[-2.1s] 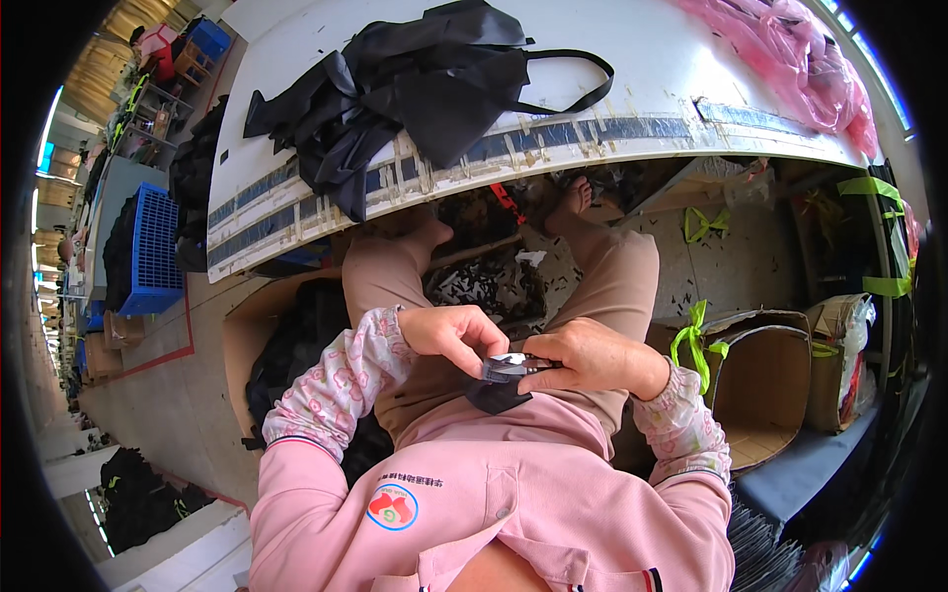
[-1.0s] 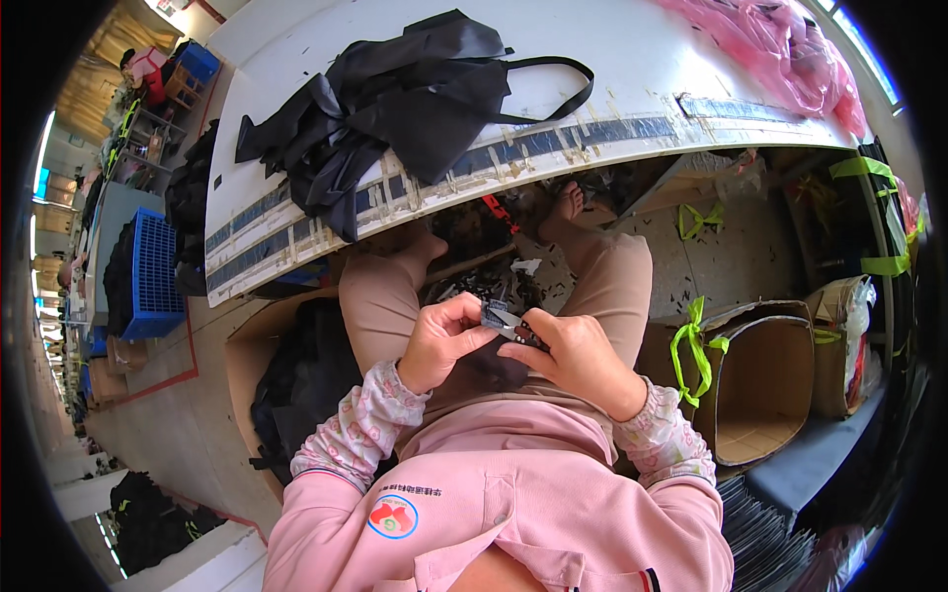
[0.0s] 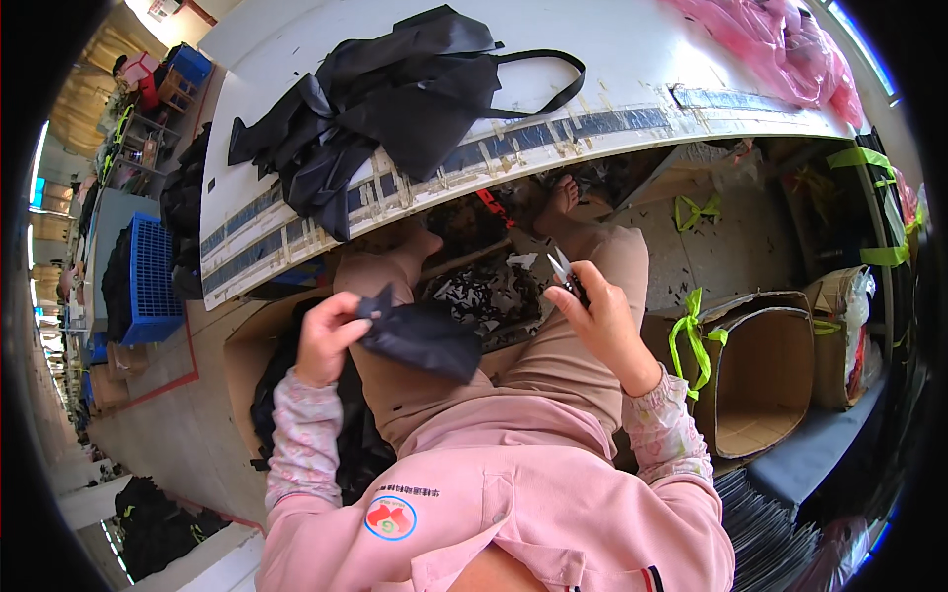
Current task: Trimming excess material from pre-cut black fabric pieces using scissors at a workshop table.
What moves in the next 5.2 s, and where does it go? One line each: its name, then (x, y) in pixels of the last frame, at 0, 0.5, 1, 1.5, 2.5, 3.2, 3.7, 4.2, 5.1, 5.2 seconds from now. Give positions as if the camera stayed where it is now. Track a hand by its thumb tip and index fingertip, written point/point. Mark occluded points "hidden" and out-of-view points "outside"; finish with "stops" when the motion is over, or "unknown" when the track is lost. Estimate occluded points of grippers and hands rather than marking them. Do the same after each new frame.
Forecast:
small metal thread snips: (569, 278) (542, 267) (510, 322) (564, 290) (669, 232) hidden hidden hidden (566, 214) (562, 208)
black fabric piece: (419, 337) (323, 404) hidden hidden hidden hidden hidden hidden hidden hidden
black fabric piece: (434, 108) (434, 108) (434, 108) (433, 118) (550, 216) (507, 300) (551, 257) (471, 199) (507, 240) (503, 238)
left hand: (368, 324)/(369, 317) (321, 443)/(310, 442) (385, 138)/(365, 133) (399, 130)/(390, 137) (475, 393)/(476, 379) (507, 321)/(523, 270) (497, 273)/(505, 244) (488, 224)/(479, 206) (419, 195)/(424, 172) (414, 192)/(419, 169)
right hand: (552, 293)/(573, 281) (531, 283)/(551, 272) (498, 328)/(512, 319) (546, 288)/(551, 288) (633, 221)/(628, 222) (573, 290)/(552, 275) (677, 222)/(645, 209) (552, 267)/(584, 214) (547, 212)/(554, 210) (544, 206)/(552, 204)

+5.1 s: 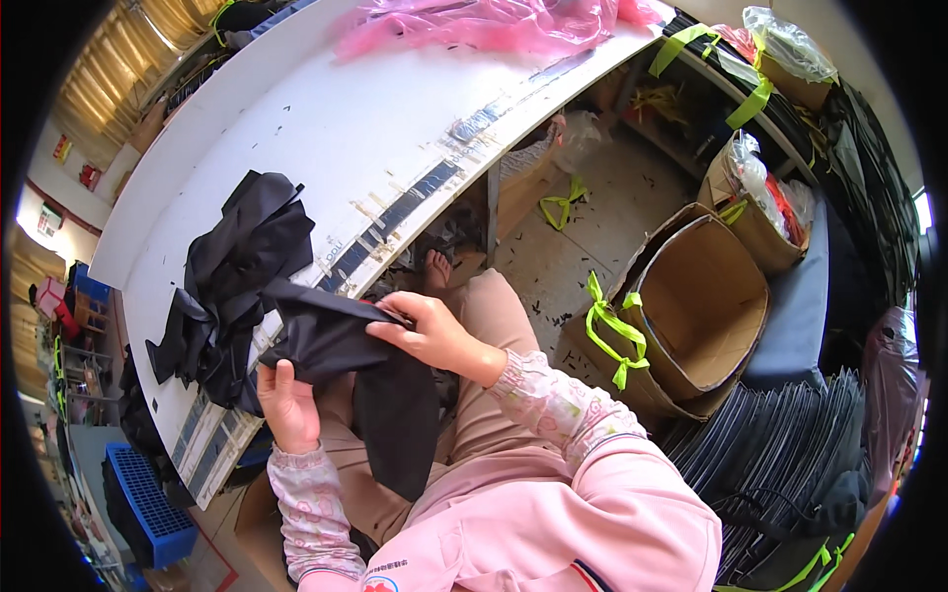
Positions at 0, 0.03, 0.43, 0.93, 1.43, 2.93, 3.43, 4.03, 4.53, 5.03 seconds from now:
small metal thread snips: (394, 315) (387, 314) (380, 344) (373, 383) (433, 349) (392, 406) hidden hidden (376, 414) (368, 422)
black fabric piece: (363, 363) (359, 362) (337, 347) (347, 401) (377, 399) (384, 441) (411, 429) (384, 449) (321, 398) (317, 402)
left hand: (282, 365)/(279, 344) (278, 365)/(275, 344) (313, 382)/(299, 362) (354, 407)/(307, 383) (338, 414)/(321, 396) (361, 422)/(361, 416) (400, 426)/(388, 412) (363, 436)/(362, 422) (355, 432)/(346, 426) (352, 431)/(343, 426)
right hand: (377, 325)/(386, 317) (369, 323)/(379, 315) (402, 295)/(407, 311) (359, 397)/(347, 373) (411, 354)/(404, 340) (380, 419)/(383, 406) (400, 398)/(408, 396) (378, 408)/(365, 393) (379, 435)/(388, 435) (372, 438)/(381, 448)

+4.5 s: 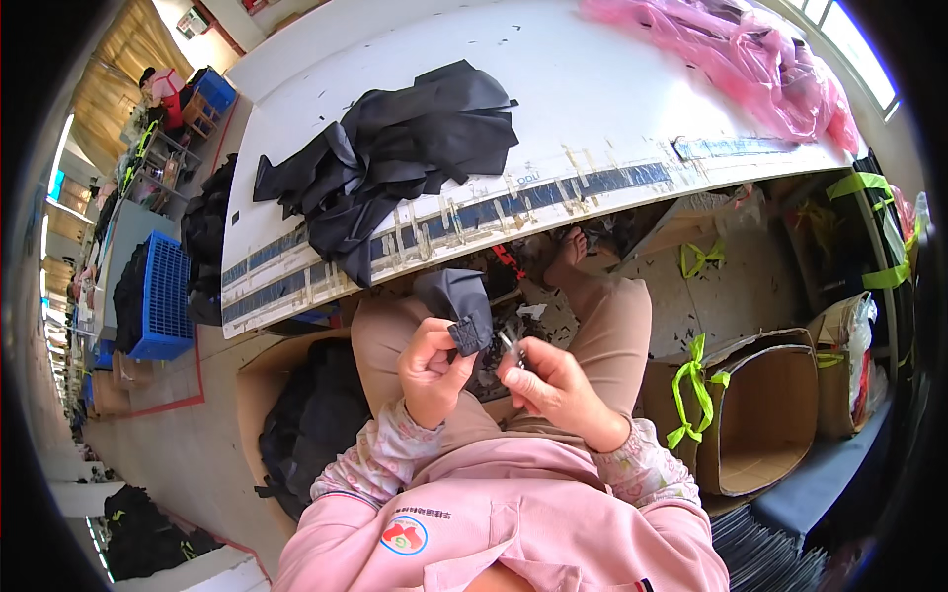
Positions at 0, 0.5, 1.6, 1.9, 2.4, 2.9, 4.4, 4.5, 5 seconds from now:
small metal thread snips: (511, 351) (497, 353) (502, 361) (503, 363) (515, 365) (526, 365) (528, 400) (526, 404) (520, 411)
black fabric piece: (459, 305) (456, 306) (460, 312) (459, 311) (467, 312) (510, 335) (510, 423) (508, 427) (505, 434)
left hand: (473, 355)/(469, 345) (470, 352)/(466, 343) (484, 363)/(479, 355) (485, 364)/(481, 354) (486, 366)/(484, 358) (485, 378)/(491, 363) (482, 412)/(489, 408) (483, 416)/(490, 413) (485, 425)/(491, 423)
right hand: (505, 372)/(506, 376) (496, 371)/(491, 383) (488, 378)/(510, 373) (487, 382)/(514, 375) (495, 377)/(514, 376) (518, 387)/(547, 379) (529, 427)/(545, 400) (526, 430)/(541, 403) (520, 435)/(533, 411)

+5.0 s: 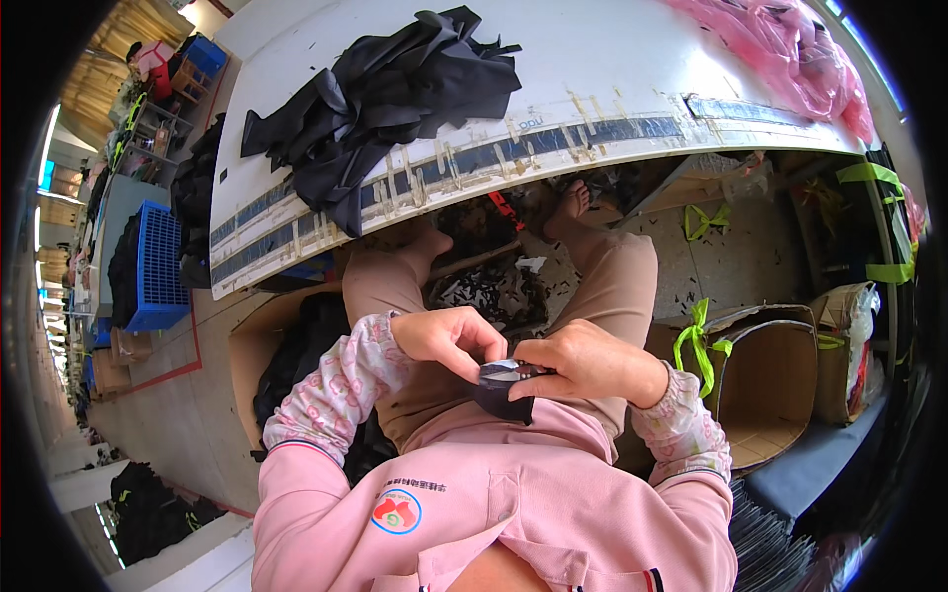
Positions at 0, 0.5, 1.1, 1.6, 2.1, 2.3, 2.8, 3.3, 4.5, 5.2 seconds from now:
small metal thread snips: (520, 370) (536, 344) (530, 331) (524, 327) (553, 296) (556, 291) (527, 293) (544, 328) (533, 328) (547, 328)
black fabric piece: (504, 395) (513, 359) (514, 295) (511, 296) (452, 305) (403, 337) (323, 374) hidden hidden hidden
black fabric piece: hidden hidden hidden hidden hidden hidden (264, 126) (265, 133) (278, 127) (310, 140)
left hand: (482, 383)/(488, 382) (494, 362)/(495, 355) (497, 327)/(494, 321) (502, 332)/(502, 324) (434, 321)/(428, 311) (341, 367)/(338, 367) (324, 307)/(317, 316) (304, 135)/(287, 125) (298, 136)/(293, 138) (291, 119)/(283, 125)
right hand: (520, 396)/(534, 370) (529, 379)/(549, 358) (516, 352)/(546, 336) (515, 350)/(550, 340) (540, 319)/(566, 309) (548, 311)/(570, 298) (524, 310)/(542, 297) (537, 337)/(549, 329) (524, 340)/(536, 328) (537, 339)/(548, 332)

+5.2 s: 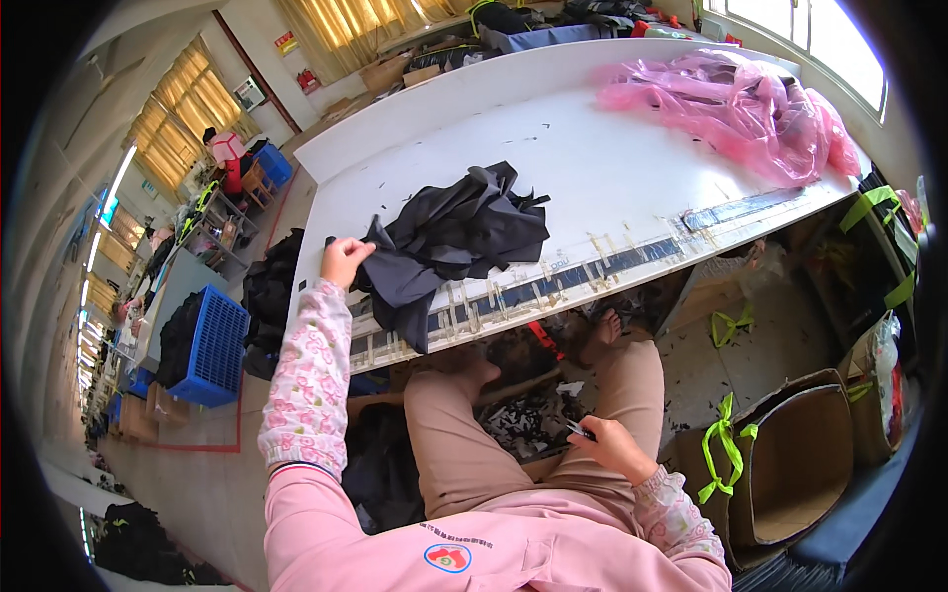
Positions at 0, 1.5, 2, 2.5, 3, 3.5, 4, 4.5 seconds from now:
small metal thread snips: (579, 431) (587, 311) (591, 337) (565, 383) stops
black fabric piece: (388, 271) (539, 299) (539, 377) (548, 376) (532, 387) (540, 414) (542, 419) (546, 420)
left hand: (372, 250)/(364, 254) (506, 384)/(524, 344) (498, 387)/(505, 368) (521, 384)/(524, 371) (523, 387)/(517, 378) (513, 391)/(519, 392) (520, 413)/(528, 399) (526, 422)/(531, 408)
right hand: (570, 440)/(581, 435) (560, 317)/(577, 310) (569, 348)/(582, 334) (552, 376)/(555, 345) (537, 390)/(549, 375) (542, 402)/(547, 393) (541, 399)/(552, 397) (539, 402)/(549, 403)

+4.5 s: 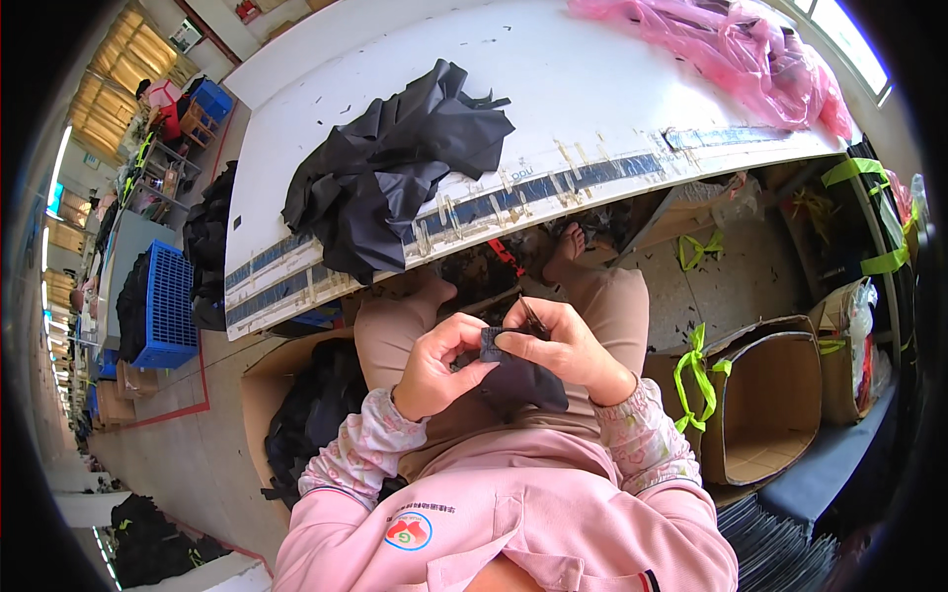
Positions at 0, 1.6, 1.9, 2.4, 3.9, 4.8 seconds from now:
small metal thread snips: (532, 321) (499, 345) (495, 347) (502, 349) (515, 385) (518, 390)
black fabric piece: (515, 373) (495, 309) (495, 311) (493, 312) (500, 424) (498, 431)
left hand: (490, 365)/(494, 349) (474, 339)/(470, 325) (478, 342)/(475, 331) (479, 344)/(475, 334) (472, 401)/(484, 400) (481, 415)/(484, 411)
right hand: (504, 343)/(515, 343) (483, 371)/(505, 373) (481, 371)/(506, 364) (487, 368)/(507, 366) (517, 417)/(533, 390) (525, 417)/(537, 393)

